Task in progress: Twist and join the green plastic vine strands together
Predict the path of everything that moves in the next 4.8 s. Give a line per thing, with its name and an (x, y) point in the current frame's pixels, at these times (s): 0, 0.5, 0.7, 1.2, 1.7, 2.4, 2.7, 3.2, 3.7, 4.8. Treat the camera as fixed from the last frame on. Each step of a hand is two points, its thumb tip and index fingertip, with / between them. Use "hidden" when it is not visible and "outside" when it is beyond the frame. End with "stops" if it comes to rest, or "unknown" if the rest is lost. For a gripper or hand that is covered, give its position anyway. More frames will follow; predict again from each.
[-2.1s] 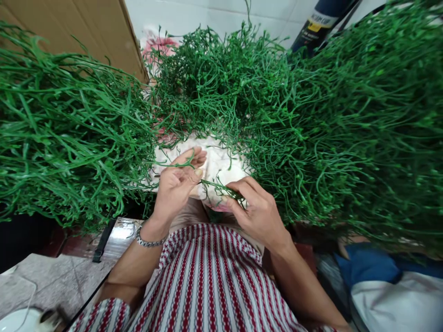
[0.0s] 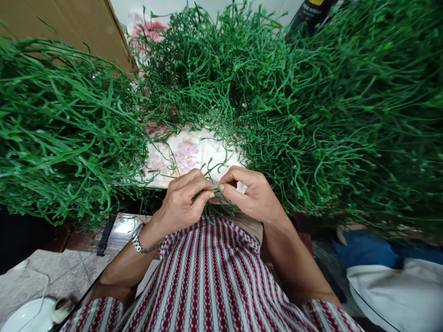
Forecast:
small bunch of green plastic vine strands: (215, 193) (214, 189) (212, 187) (212, 190) (209, 190) (209, 184) (208, 184) (207, 188) (208, 191) (207, 186)
left hand: (211, 191)/(213, 193) (208, 190)/(210, 196) (206, 186)/(206, 191) (204, 190)/(213, 188) (200, 187)/(204, 192) (202, 185)/(208, 185) (200, 185)/(206, 190) (199, 186)/(201, 191) (196, 188)/(201, 194) (202, 182)/(202, 187)
right hand: (223, 185)/(221, 190) (222, 183)/(222, 189) (217, 187)/(217, 186) (214, 192)/(215, 189) (216, 190)/(211, 187) (209, 186)/(210, 184) (213, 186)/(216, 188) (207, 191)/(207, 188) (210, 193)/(210, 189) (206, 187)/(206, 183)

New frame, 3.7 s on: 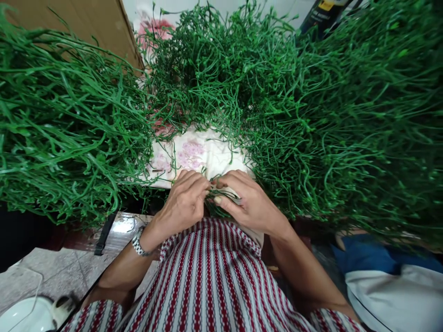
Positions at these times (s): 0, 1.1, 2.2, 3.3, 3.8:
left hand: (203, 190)/(208, 196) (209, 184)/(210, 189) (206, 196)/(204, 207) (210, 189)/(210, 188) (211, 191)/(212, 198)
right hand: (218, 195)/(217, 191) (214, 189)/(213, 185) (216, 198)/(225, 199) (212, 192)/(211, 185) (214, 199)/(217, 193)

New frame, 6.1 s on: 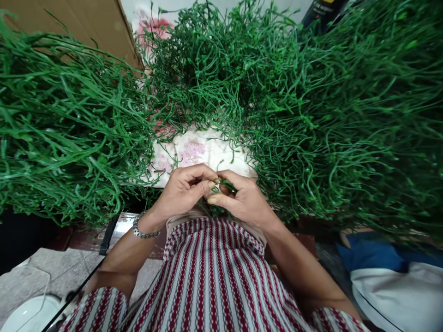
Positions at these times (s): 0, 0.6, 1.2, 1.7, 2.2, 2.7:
small bunch of green plastic vine strands: (216, 189) (213, 193) (210, 192) (208, 186) (218, 188) (221, 206)
left hand: (216, 182)/(215, 184) (212, 173)/(209, 176) (203, 165)/(200, 168) (213, 168)/(208, 173) (209, 188)/(209, 197) (202, 202)/(202, 213)
right hand: (210, 193)/(214, 186) (209, 189)/(211, 197) (227, 186)/(224, 185) (206, 191)/(206, 189) (211, 195)/(214, 188) (221, 198)/(225, 207)

